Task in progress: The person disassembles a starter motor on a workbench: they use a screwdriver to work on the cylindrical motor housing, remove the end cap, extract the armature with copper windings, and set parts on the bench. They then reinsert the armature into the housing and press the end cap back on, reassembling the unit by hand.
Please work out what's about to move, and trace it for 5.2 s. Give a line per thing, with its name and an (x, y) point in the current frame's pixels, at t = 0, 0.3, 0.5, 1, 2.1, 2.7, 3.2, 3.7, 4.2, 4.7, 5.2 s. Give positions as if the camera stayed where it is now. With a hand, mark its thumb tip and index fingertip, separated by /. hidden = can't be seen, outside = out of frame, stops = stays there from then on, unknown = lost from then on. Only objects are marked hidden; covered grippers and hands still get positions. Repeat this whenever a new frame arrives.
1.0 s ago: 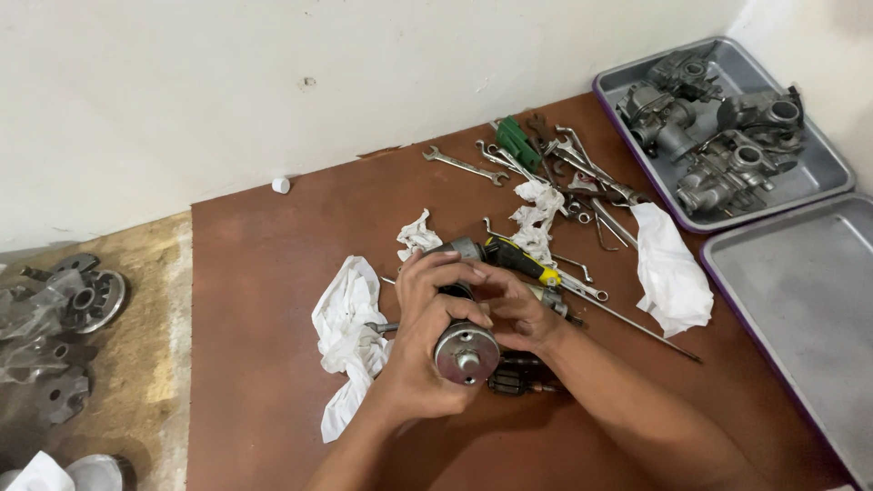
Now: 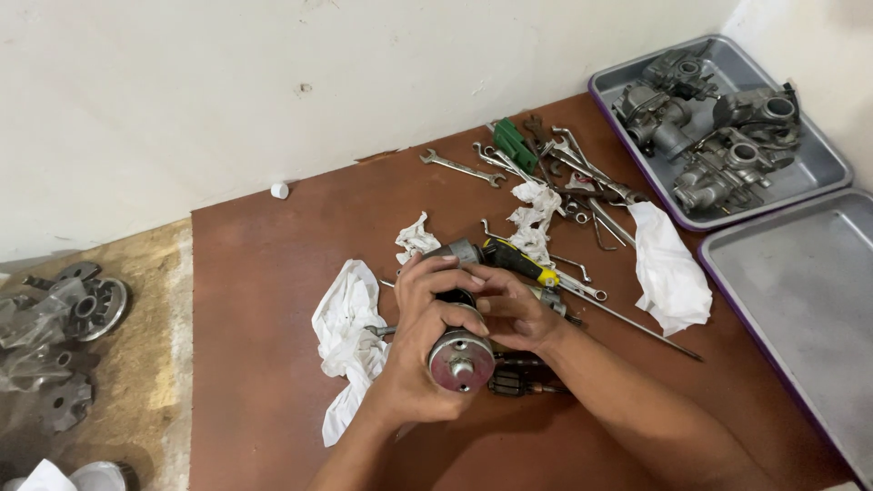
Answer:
cylindrical silver motor housing: (460, 352) (440, 348) (418, 338) (413, 334) (459, 347) stops
left hand: (483, 373)/(479, 337) (465, 376)/(457, 331) (447, 363)/(429, 319) (444, 361)/(423, 319) (480, 362)/(476, 328) (479, 373)/(475, 333) stops

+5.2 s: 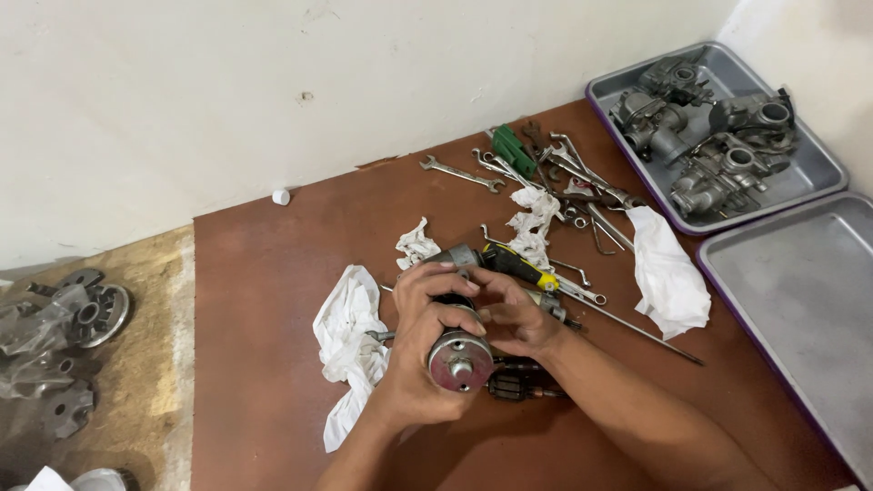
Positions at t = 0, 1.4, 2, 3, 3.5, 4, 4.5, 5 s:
cylindrical silver motor housing: (458, 352) (431, 340) (430, 333) (433, 310) (457, 321) (466, 316) (466, 309) (469, 309)
left hand: (480, 373)/(476, 337) (454, 364)/(442, 326) (453, 364)/(442, 322) (465, 336)/(445, 300) (493, 357)/(475, 310) (498, 347)/(407, 239) (506, 364)/(446, 237) (503, 337)/(475, 254)
right hand: (483, 320)/(446, 275) (479, 325)/(453, 292) (472, 332)/(448, 284) (459, 339)/(459, 273) (467, 378)/(455, 273) (474, 369)/(454, 268) (480, 343)/(450, 266) (482, 341)/(451, 267)

